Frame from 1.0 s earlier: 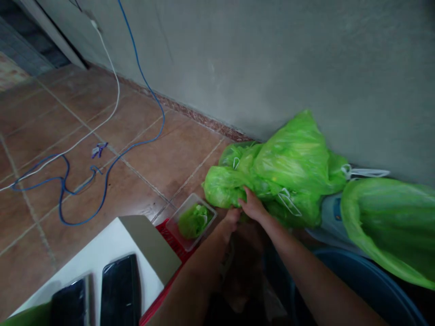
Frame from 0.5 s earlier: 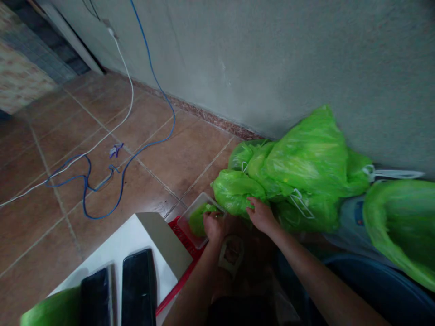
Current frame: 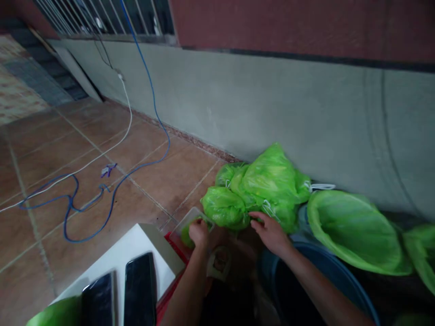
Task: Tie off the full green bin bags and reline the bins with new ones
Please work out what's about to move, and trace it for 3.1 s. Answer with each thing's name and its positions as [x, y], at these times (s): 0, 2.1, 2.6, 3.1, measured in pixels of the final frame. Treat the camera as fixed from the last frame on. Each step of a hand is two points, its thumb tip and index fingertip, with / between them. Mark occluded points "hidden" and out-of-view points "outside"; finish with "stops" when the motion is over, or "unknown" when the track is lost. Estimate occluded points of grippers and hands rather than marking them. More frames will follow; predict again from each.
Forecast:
empty green bin liner: [190, 232] outside outside outside
right hand: [253, 221]/[248, 215] outside unknown

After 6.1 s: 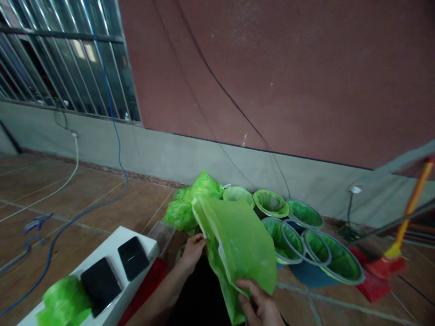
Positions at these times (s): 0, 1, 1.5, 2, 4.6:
empty green bin liner: [237, 252] [228, 254] [225, 248] [225, 238] [208, 213]
left hand: [210, 241]/[211, 240] [201, 246]/[202, 245] [198, 250]/[199, 250] [186, 233]/[184, 231] [198, 189]/[199, 189]
right hand: [241, 295]/[235, 286] [254, 223]/[256, 219] [240, 222]/[240, 228] [262, 210]/[259, 207] [246, 223]/[244, 223]

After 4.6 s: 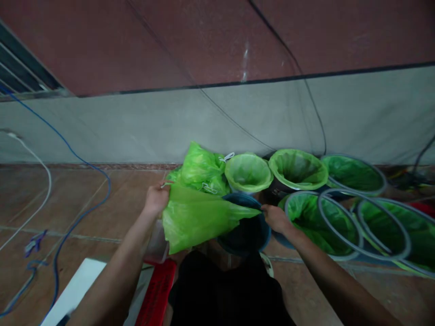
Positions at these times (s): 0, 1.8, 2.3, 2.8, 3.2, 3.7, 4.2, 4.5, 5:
empty green bin liner: [200, 217] [244, 226] [248, 226] [245, 231] [247, 230] [244, 230] [248, 228] [253, 226] [253, 220]
left hand: [173, 187]/[177, 185] [207, 205]/[206, 203] [233, 218]/[239, 206] [203, 232]/[210, 236] [224, 214]/[219, 217] [217, 214]/[219, 215] [201, 225]/[210, 220] [236, 197]/[234, 187] [222, 195]/[224, 194]

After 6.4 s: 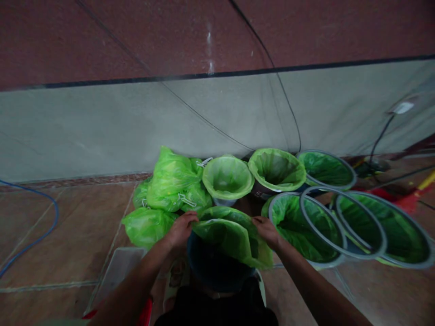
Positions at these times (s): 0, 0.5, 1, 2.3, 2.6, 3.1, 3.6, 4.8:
empty green bin liner: [230, 235] [227, 237] [225, 243] [222, 247] [221, 246] [222, 242] [219, 242] [220, 246]
blue plastic bin: [222, 255] [222, 255] [222, 255] [222, 253] [221, 252] [223, 248] stops
left hand: [194, 225]/[201, 227] [187, 245]/[193, 246] [185, 266]/[190, 266] [185, 252]/[189, 248] [184, 235]/[184, 234] [233, 259]/[232, 244] unknown

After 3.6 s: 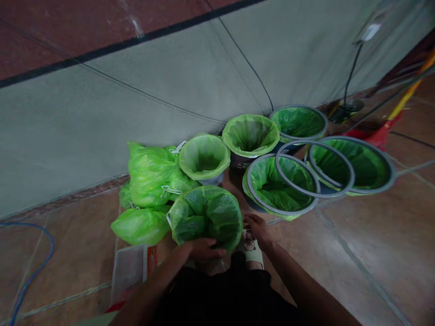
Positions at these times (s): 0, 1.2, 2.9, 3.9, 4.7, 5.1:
empty green bin liner: [206, 220] [207, 223] [210, 230] [211, 231] [211, 231] [202, 225]
blue plastic bin: [207, 224] [208, 225] [209, 232] [210, 232] [210, 232] [202, 226]
right hand: [244, 218]/[243, 217] [244, 214]/[242, 212] [208, 191]/[205, 192] [206, 194]/[204, 197] [204, 193]/[205, 196] [225, 202]/[229, 198]

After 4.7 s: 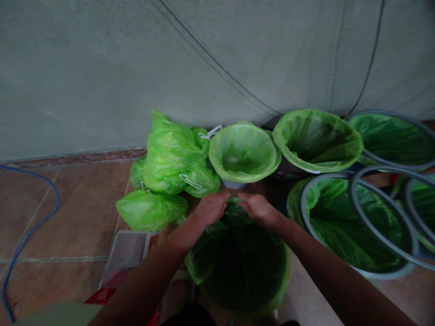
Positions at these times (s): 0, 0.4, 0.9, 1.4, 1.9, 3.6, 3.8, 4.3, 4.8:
empty green bin liner: [238, 255] [229, 244] [230, 247] [223, 239] [223, 240] hidden [221, 245] stops
blue plastic bin: [238, 258] [229, 248] [230, 250] [223, 243] [222, 243] hidden [222, 249] stops
left hand: [226, 205]/[230, 201] [213, 191]/[210, 172] [233, 192]/[232, 193] [213, 195]/[203, 174] [221, 178]/[221, 187] unknown
right hand: [237, 202]/[237, 204] [263, 221]/[265, 215] [240, 196]/[234, 193] [253, 211]/[252, 207] [244, 182]/[241, 191] [270, 220]/[265, 207] [212, 195]/[211, 189] [212, 194]/[210, 193] [223, 179]/[223, 183]

